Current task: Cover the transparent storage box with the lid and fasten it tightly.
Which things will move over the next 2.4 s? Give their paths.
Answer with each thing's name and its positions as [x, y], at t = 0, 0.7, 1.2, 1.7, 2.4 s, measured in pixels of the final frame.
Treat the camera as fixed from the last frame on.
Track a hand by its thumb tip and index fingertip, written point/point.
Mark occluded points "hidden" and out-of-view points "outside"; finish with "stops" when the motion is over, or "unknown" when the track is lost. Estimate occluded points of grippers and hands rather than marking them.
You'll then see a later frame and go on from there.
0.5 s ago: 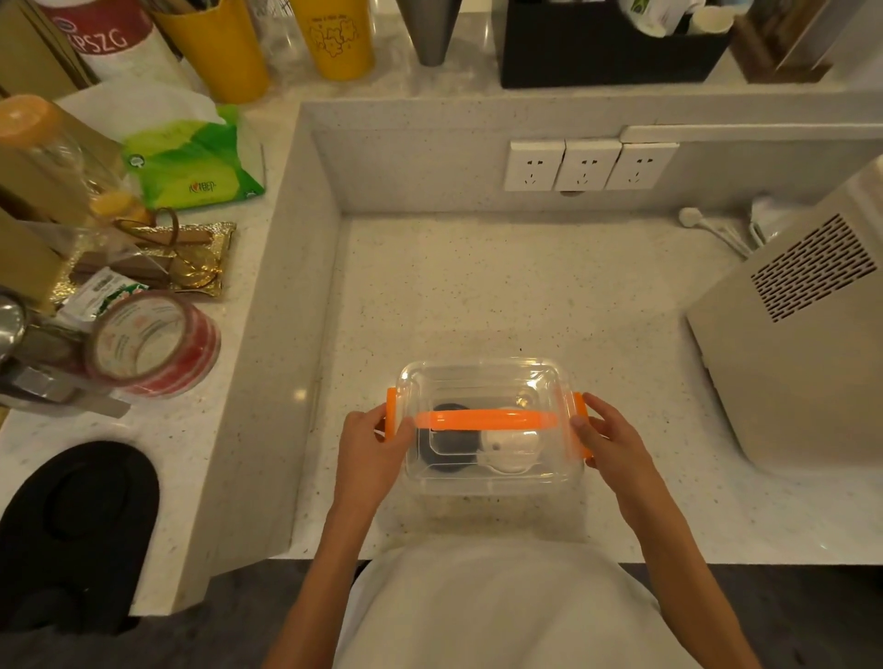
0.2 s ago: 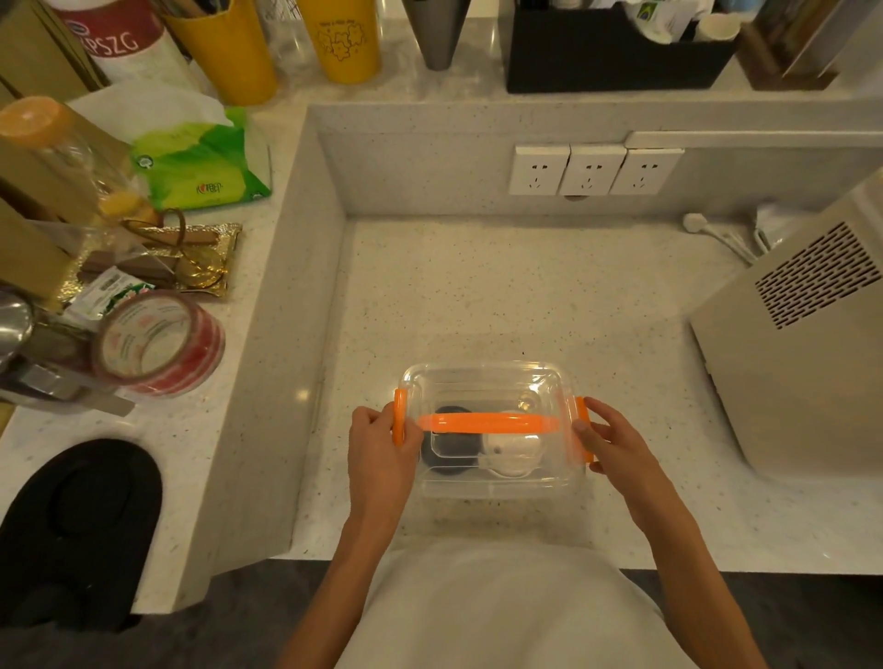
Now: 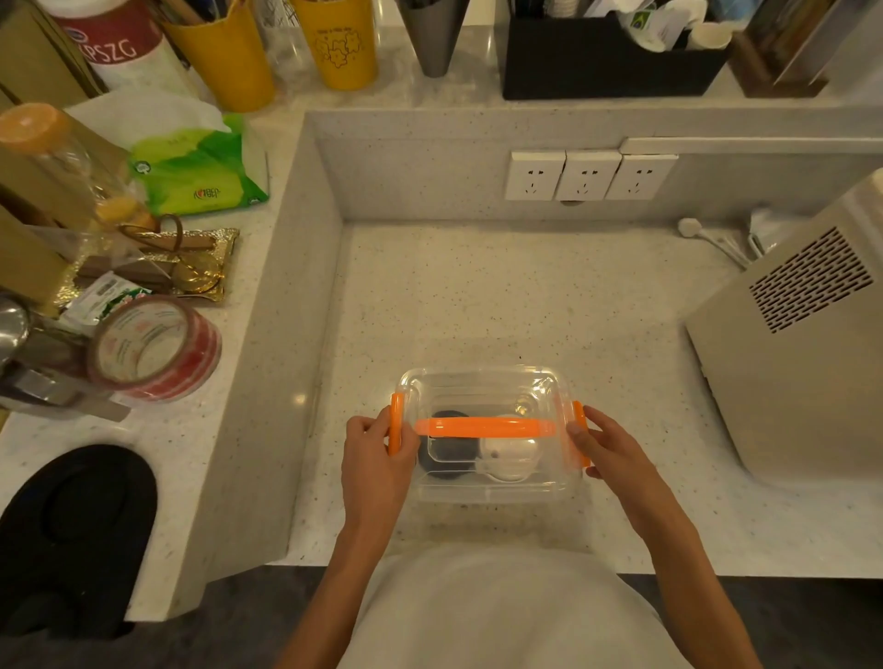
transparent storage box with lid and orange handle and latches: [486, 433] [485, 431] [485, 431] [481, 427] [433, 244]
left hand: [409, 420]/[397, 418] [408, 421]/[408, 422] [410, 422]/[412, 423] [463, 469]/[439, 411] [442, 281]/[421, 251]
right hand: [567, 421]/[576, 405] [562, 418]/[569, 396] [563, 420]/[571, 396] [546, 435]/[572, 391] [444, 289]/[465, 240]

